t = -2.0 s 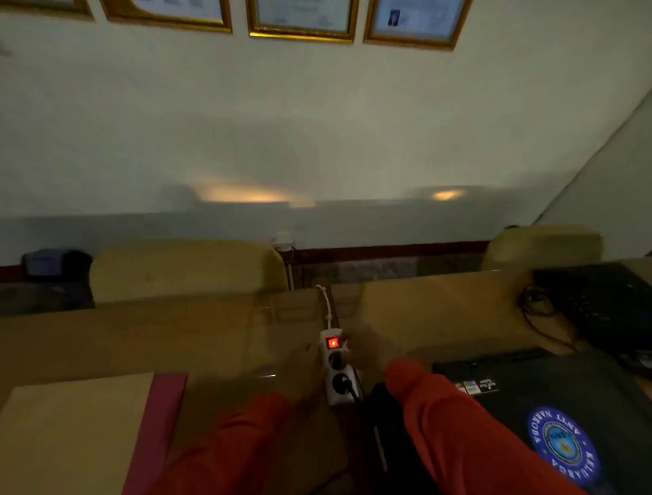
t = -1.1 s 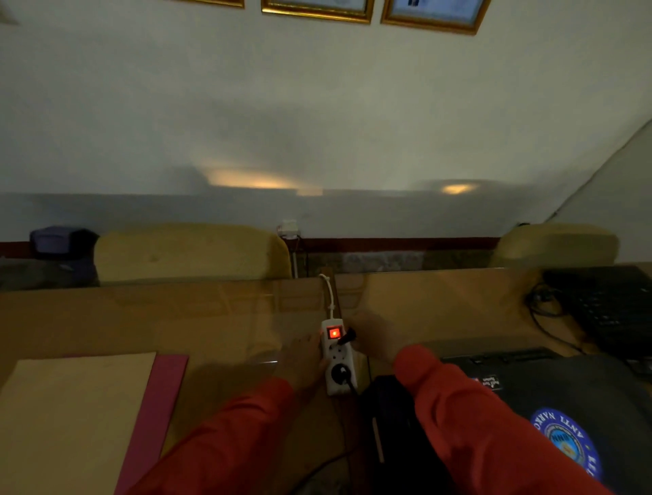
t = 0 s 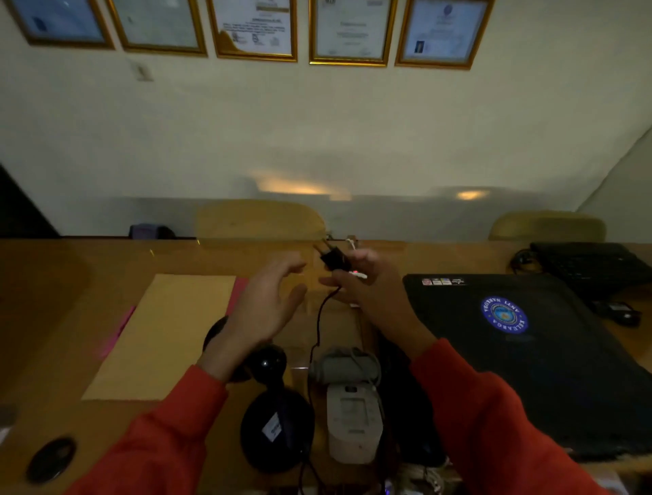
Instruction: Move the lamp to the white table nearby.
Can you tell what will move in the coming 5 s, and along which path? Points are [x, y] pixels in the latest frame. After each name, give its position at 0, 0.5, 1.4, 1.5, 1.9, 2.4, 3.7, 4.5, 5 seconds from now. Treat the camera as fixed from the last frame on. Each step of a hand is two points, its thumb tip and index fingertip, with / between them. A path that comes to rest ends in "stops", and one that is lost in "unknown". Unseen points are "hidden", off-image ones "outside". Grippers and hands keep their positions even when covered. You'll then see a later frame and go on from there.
black desk lamp: [271, 393] [271, 393] [263, 394] [256, 395] [173, 425] outside hidden hidden hidden
black two-pin lamp plug: [335, 259] [344, 341] [398, 409] [390, 407] [299, 380] outside hidden hidden hidden
left hand: [306, 284]/[307, 261] [245, 402]/[241, 387] [262, 390]/[280, 400] [250, 387]/[271, 396] [151, 431]/[176, 426] outside unknown
right hand: [335, 270]/[337, 261] [344, 352]/[339, 345] [398, 426]/[395, 418] [389, 422]/[387, 413] [300, 399]/[295, 382] outside unknown

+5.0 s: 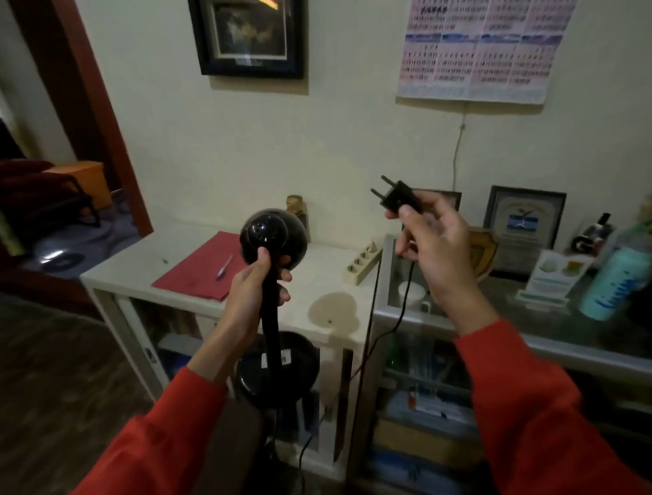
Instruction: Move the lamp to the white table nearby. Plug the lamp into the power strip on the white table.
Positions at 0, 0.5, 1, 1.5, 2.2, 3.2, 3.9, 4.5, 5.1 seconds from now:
black desk lamp: [271, 304] [286, 221] [297, 236] [302, 238] stops
black two-pin lamp plug: [400, 198] [361, 115] [356, 155] [363, 215] [372, 217] [355, 264] stops
left hand: [266, 245]/[294, 261] [283, 181]/[302, 192] [293, 210]/[304, 214] [301, 221]/[308, 219] [348, 271]/[347, 267] [346, 276]/[342, 270] [346, 278]/[342, 270] [344, 280]/[343, 262] [344, 280]/[343, 262]
right hand: [403, 207]/[403, 197] [364, 121]/[364, 115] [357, 157]/[355, 151] [362, 214]/[361, 212] [371, 216]/[370, 215] [359, 259]/[355, 260] [354, 260]/[355, 259] [353, 261]/[351, 257] [353, 266]/[351, 263]

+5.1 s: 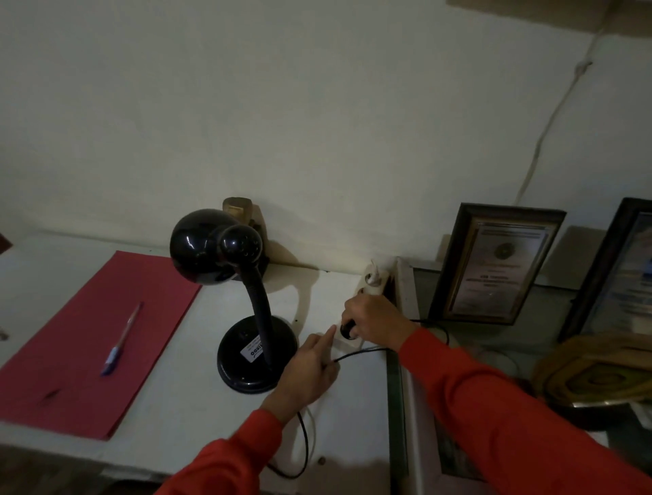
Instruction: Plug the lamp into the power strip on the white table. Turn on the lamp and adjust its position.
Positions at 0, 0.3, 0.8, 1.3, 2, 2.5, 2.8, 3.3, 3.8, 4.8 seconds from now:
black desk lamp: [258, 296] [258, 296] [265, 301] [292, 279] [295, 254] [294, 241] stops
left hand: [337, 359]/[333, 319] [308, 373]/[317, 361] [248, 385]/[236, 325] [266, 360]/[258, 311] [277, 335]/[267, 300] [281, 321]/[273, 283] [276, 320]/[273, 284] [272, 331]/[267, 297] [269, 332]/[265, 304] [268, 334]/[267, 310]
right hand: [350, 330]/[346, 319] [327, 332]/[321, 311] [249, 396]/[277, 337] [296, 351]/[305, 315] [299, 322]/[311, 283] [313, 298]/[310, 274] [308, 298]/[305, 284] [284, 313]/[283, 281] [281, 316]/[279, 278] [289, 317]/[282, 280]

